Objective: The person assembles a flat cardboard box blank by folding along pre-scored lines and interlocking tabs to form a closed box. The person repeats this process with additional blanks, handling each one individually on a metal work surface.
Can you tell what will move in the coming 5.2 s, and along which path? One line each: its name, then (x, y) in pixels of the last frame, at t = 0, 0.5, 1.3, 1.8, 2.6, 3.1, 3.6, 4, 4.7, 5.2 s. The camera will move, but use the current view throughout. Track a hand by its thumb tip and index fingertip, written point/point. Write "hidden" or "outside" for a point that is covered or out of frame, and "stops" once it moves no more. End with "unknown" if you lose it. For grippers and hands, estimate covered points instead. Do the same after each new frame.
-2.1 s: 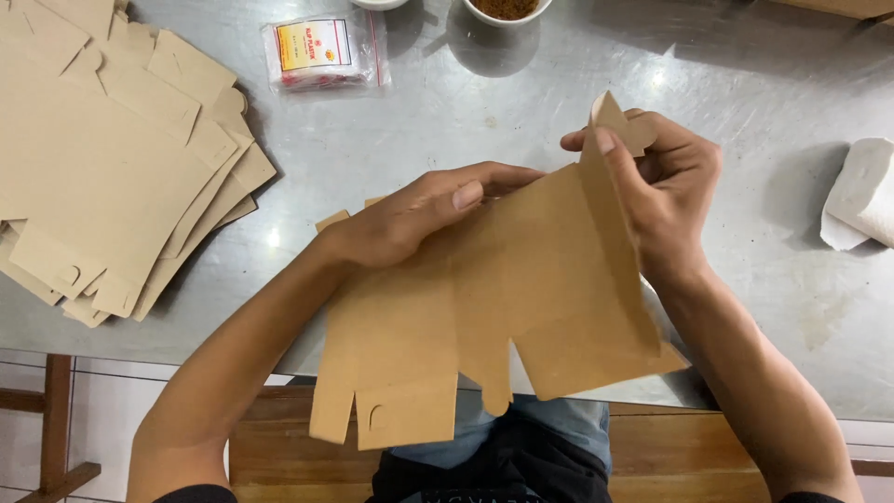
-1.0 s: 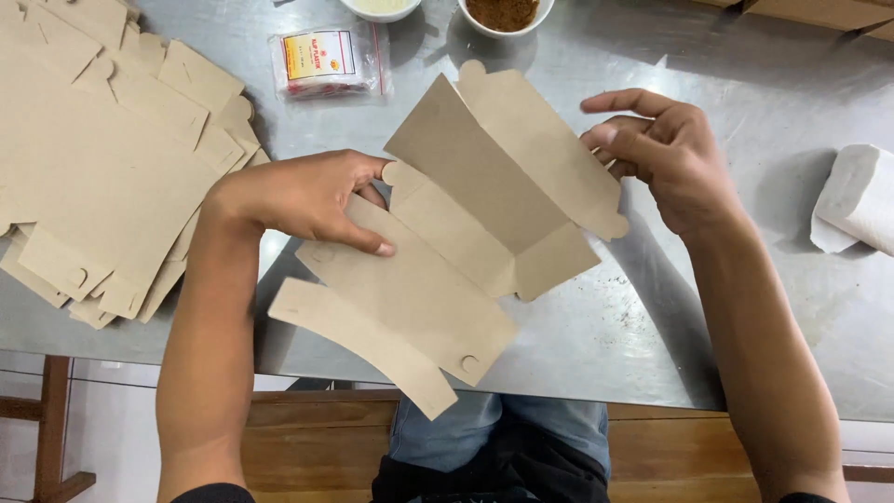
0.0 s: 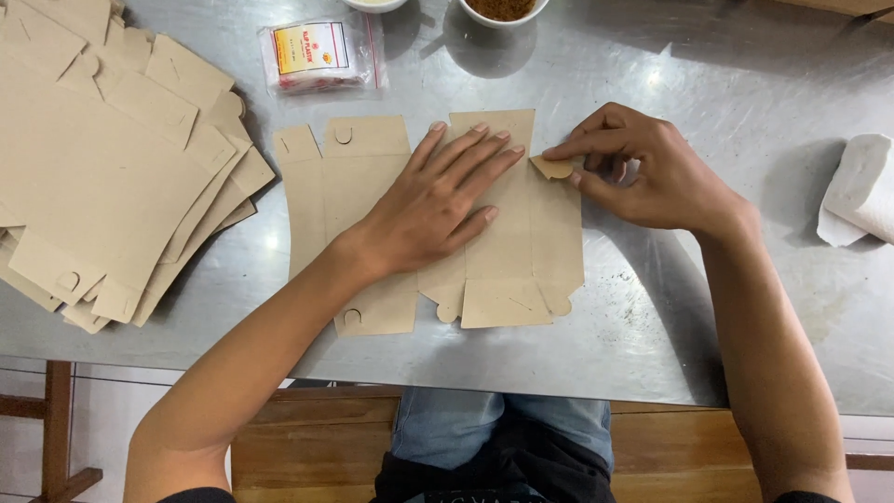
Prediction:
left hand: (500, 213)/(518, 151) (541, 253)/(551, 172) (569, 250)/(543, 184) (553, 238)/(556, 167) (549, 237)/(547, 175) stops
right hand: (577, 176)/(548, 157) (576, 147)/(577, 107) (559, 161)/(568, 66) (543, 157)/(551, 68) (558, 160)/(546, 60) (575, 157)/(550, 58) (559, 160)/(548, 57) (542, 161)/(547, 56) (554, 158)/(548, 54) (576, 153)/(548, 55)

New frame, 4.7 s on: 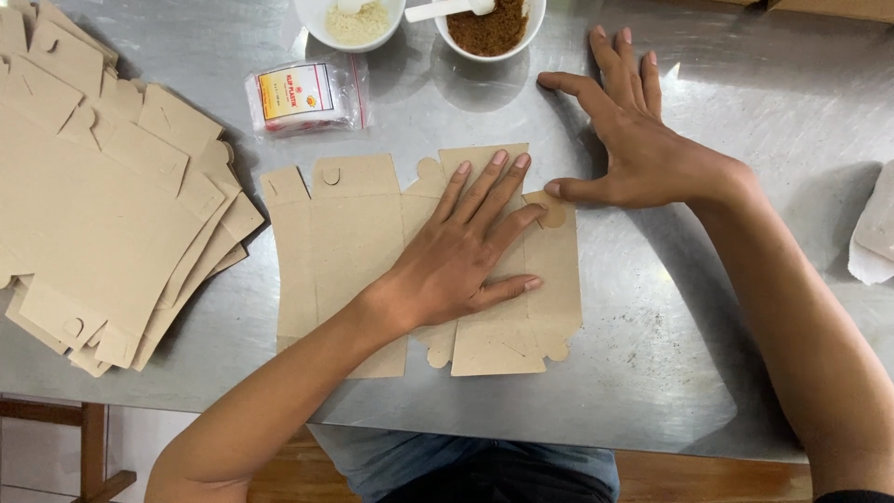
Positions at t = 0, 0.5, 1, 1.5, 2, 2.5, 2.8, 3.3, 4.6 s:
right hand: (547, 195)/(538, 85) (571, 188)/(538, 87) (581, 184)/(539, 88) (544, 196)/(532, 90) (538, 192)/(532, 87) (558, 192)/(533, 87) (564, 191)/(533, 86) (543, 191)/(532, 86) (552, 193)/(531, 91)

